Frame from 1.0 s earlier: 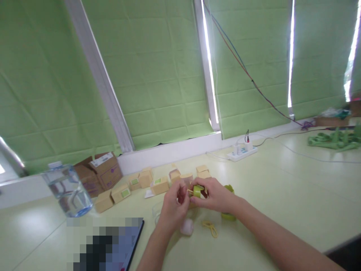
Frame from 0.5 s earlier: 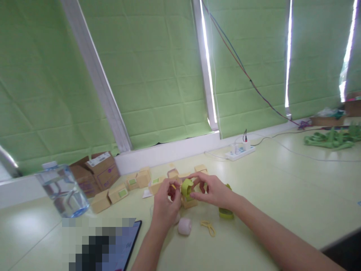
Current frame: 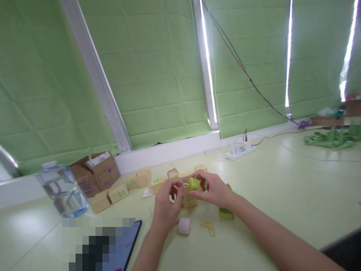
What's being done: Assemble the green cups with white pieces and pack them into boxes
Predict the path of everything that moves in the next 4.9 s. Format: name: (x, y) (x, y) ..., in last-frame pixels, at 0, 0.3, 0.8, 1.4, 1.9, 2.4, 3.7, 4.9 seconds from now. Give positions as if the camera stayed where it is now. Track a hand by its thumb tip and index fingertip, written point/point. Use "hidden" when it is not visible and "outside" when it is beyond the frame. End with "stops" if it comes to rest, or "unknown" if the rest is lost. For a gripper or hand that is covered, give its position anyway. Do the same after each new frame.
green cup: (194, 184) (193, 186) (175, 183) (172, 186) (183, 191) (182, 188) (181, 185) (185, 187)
white rounded piece: (184, 227) (184, 227) (184, 227) (189, 200) (190, 188) (189, 187) (189, 184) (192, 185)
yellow loop cord: (182, 186) (185, 188) (167, 186) (172, 188) (175, 190) (174, 191) hidden hidden
left hand: (181, 188)/(182, 186) (188, 192)/(187, 179) (175, 182)/(175, 176) (167, 179)/(175, 178) (186, 186)/(188, 182) (186, 188)/(186, 181) (185, 187)/(185, 179) (188, 188)/(188, 179)
right hand: (190, 195)/(191, 179) (189, 200)/(189, 181) (186, 212)/(190, 205) (190, 204)/(187, 198) (188, 196)/(192, 184) (189, 192)/(189, 183) (190, 188)/(189, 180) (191, 191)/(190, 183)

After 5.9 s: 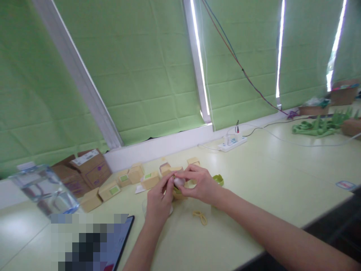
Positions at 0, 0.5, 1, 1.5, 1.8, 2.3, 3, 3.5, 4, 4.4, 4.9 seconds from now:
green cup: hidden hidden hidden (174, 181) (175, 181) (148, 175) (150, 176) (154, 177) (163, 179) (168, 181) (174, 182)
white rounded piece: (179, 181) (182, 179) (180, 180) (180, 178) (181, 176) (149, 170) (153, 169) (157, 171) (167, 173) (174, 175) (180, 178)
clear plastic cover: hidden hidden hidden hidden hidden (155, 225) (159, 225) (178, 181) (179, 181) (182, 176) (182, 176)
yellow loop cord: hidden hidden hidden hidden (169, 186) (160, 185) (146, 183) (150, 184) (158, 184) (162, 184) (168, 186)
left hand: (174, 180)/(175, 173) (174, 179)/(177, 171) (171, 178)/(175, 171) (178, 185)/(177, 171) (182, 186)/(178, 171) (158, 174)/(153, 170) (161, 175)/(154, 171) (164, 177)/(159, 170) (172, 180)/(168, 172) (178, 185)/(171, 169) (181, 189)/(176, 170)
right hand: (180, 188)/(173, 176) (180, 186)/(176, 175) (179, 186)/(174, 173) (180, 182)/(176, 171) (180, 179)/(177, 171) (176, 200)/(172, 199) (169, 234)/(167, 229) (180, 193)/(180, 168) (177, 194)/(174, 173) (183, 176)/(179, 168) (184, 174)/(179, 169)

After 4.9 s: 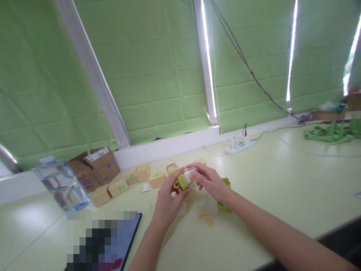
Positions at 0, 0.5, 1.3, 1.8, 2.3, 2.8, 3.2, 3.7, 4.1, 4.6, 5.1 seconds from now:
green cup: (183, 181) (186, 178) (192, 180) (191, 182) (185, 177) (203, 183) (201, 186) (194, 177) (196, 179) (196, 177) (201, 174)
white rounded piece: (188, 178) (191, 176) hidden hidden hidden hidden hidden (190, 183) (190, 185) (191, 184) (195, 179)
clear plastic cover: (191, 176) (193, 176) hidden hidden (191, 180) (191, 181) (191, 183) (191, 184) (191, 187) (192, 185) (195, 180)
yellow loop cord: (177, 185) (179, 181) hidden hidden (180, 174) hidden hidden hidden hidden hidden hidden
left hand: (189, 188)/(184, 170) (186, 186)/(182, 173) (192, 189)/(191, 173) (195, 192)/(190, 172) (184, 185)/(183, 173) (178, 185)/(183, 180) (182, 187)/(187, 181) (184, 191)/(188, 180) (187, 190)/(185, 181) (192, 192)/(186, 183) (193, 194)/(187, 183)
right hand: (192, 174)/(187, 169) (193, 174)/(187, 170) (188, 183)/(184, 178) (189, 184)/(184, 178) (185, 189)/(185, 170) (200, 192)/(197, 180) (200, 197)/(197, 186) (194, 182)/(187, 172) (191, 188)/(185, 176) (194, 184)/(188, 173) (195, 178)/(191, 170)

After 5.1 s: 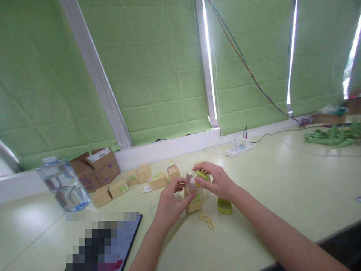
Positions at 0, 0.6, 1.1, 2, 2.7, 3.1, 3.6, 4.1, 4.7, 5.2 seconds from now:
small tan box with green label: (194, 199) (194, 199) (196, 198) (194, 198) (195, 198) (192, 195) (201, 185) stops
green cup: (225, 206) (225, 206) (225, 206) (225, 206) (225, 206) (225, 206) (225, 206) (225, 206) (225, 206) (217, 200)
left hand: (193, 196)/(188, 184) (191, 192)/(184, 185) (191, 191)/(192, 189) (186, 193)/(191, 186) (192, 194)/(193, 196) (184, 186)/(188, 187) (177, 185)/(180, 188) (176, 185)/(179, 189) (190, 189)/(193, 193) (216, 210)/(218, 197)
right hand: (196, 180)/(192, 172) (194, 180)/(193, 177) (196, 180)/(189, 179) (203, 181)/(200, 184) (196, 186)/(193, 186) (191, 201)/(188, 185) (199, 185)/(201, 177) (198, 216)/(201, 211) (202, 178)/(203, 183) (203, 164)/(203, 166)

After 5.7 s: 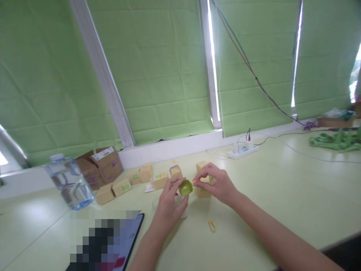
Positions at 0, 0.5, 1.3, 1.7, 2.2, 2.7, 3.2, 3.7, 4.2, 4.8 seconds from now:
yellow loop cord: (196, 183) (195, 188) (192, 186) (192, 183) (193, 187) (194, 187) hidden hidden hidden (183, 192)
left hand: (185, 196)/(187, 180) (192, 198)/(187, 179) (191, 193)/(187, 178) (190, 192)/(186, 178) (192, 194)/(188, 179) (191, 194)/(187, 180) (193, 197)/(190, 183) (187, 188)/(189, 180) (185, 187)/(183, 180) (185, 190)/(176, 189)
right hand: (195, 184)/(196, 181) (193, 193)/(192, 194) (192, 189)/(189, 191) (194, 185)/(189, 184) (193, 190)/(191, 190) (194, 189)/(193, 191) (193, 193)/(191, 195) (192, 189)/(191, 190) (195, 181)/(193, 183) (190, 203)/(187, 184)

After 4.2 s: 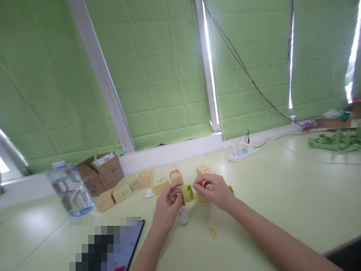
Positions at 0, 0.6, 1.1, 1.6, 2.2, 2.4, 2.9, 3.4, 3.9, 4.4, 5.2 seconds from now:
green cup: (188, 193) (191, 195) (190, 195) (173, 192) (176, 191) (179, 191) (182, 190) (183, 191) (182, 189) (181, 191) (184, 196)
white rounded piece: (183, 216) (183, 216) (183, 216) (183, 216) (191, 192) (191, 185) (188, 187) (189, 189) (189, 188) (189, 192) (188, 193)
yellow loop cord: hidden (184, 197) (182, 194) hidden hidden hidden hidden (175, 194) hidden hidden hidden
left hand: (186, 192)/(183, 185) (186, 195)/(176, 194) (183, 193)/(180, 190) (176, 189)/(174, 181) (177, 189)/(177, 181) (181, 190)/(179, 180) (184, 191)/(182, 181) (185, 193)/(183, 184) (186, 191)/(184, 182) (186, 193)/(187, 187) (183, 192)/(187, 187)
right hand: (195, 186)/(194, 188) (191, 208)/(187, 189) (191, 207)/(186, 188) (186, 214)/(186, 203) (191, 197)/(187, 191) (192, 192)/(191, 179) (190, 194)/(189, 184) (189, 195)/(189, 188) (189, 196)/(186, 183) (187, 198)/(184, 187) (189, 199)/(184, 191)

